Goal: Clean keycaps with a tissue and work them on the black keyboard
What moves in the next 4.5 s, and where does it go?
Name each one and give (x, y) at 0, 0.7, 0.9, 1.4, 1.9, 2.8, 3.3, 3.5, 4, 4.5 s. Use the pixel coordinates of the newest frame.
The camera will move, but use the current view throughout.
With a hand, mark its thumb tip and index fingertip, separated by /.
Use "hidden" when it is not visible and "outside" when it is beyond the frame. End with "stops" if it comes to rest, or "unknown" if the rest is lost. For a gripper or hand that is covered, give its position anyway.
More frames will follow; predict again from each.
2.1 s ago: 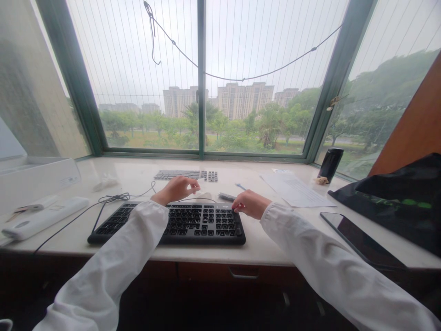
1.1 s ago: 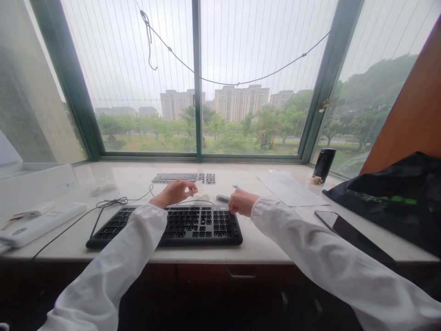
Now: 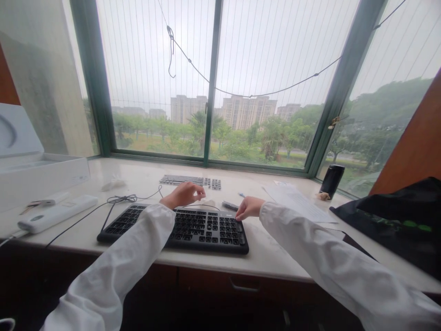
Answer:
right hand: (236, 220)/(236, 217) (236, 223)/(237, 218) (235, 223)/(237, 218) (234, 223)/(237, 218) (235, 221)/(236, 218) (239, 219)/(238, 223) (237, 220)/(239, 225) (235, 218)/(242, 224) stops

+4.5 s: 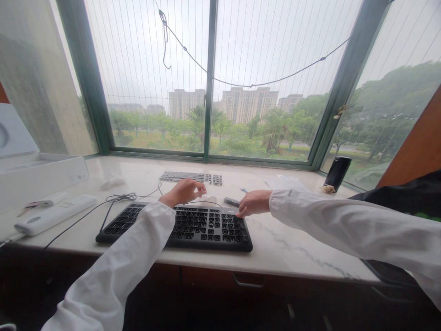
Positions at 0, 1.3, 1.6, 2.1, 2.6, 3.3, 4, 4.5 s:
right hand: (237, 216)/(245, 218) (243, 217)/(236, 217) (243, 217)/(237, 218) (244, 213)/(238, 218) (240, 216)/(245, 219) (246, 214)/(236, 219) (250, 222)/(236, 215) (248, 220)/(236, 216)

